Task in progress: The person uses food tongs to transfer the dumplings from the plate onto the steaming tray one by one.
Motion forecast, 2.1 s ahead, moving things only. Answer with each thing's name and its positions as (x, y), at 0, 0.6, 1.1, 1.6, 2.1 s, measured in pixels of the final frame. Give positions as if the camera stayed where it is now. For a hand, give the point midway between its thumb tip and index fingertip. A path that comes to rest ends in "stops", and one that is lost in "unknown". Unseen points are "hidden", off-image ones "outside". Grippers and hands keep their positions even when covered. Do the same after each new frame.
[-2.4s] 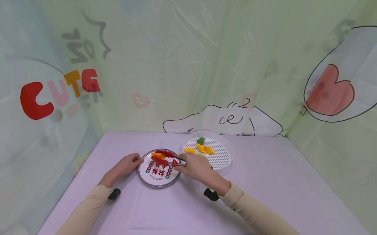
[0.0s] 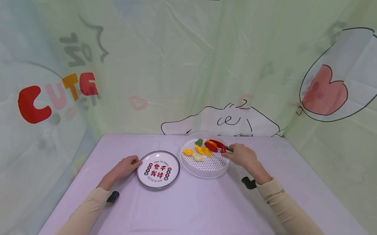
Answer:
red-tipped metal food tongs: (223, 148) (222, 149) (221, 148) (195, 169) (185, 184)
right hand: (235, 153) (236, 154) (235, 152) (208, 168) (197, 186)

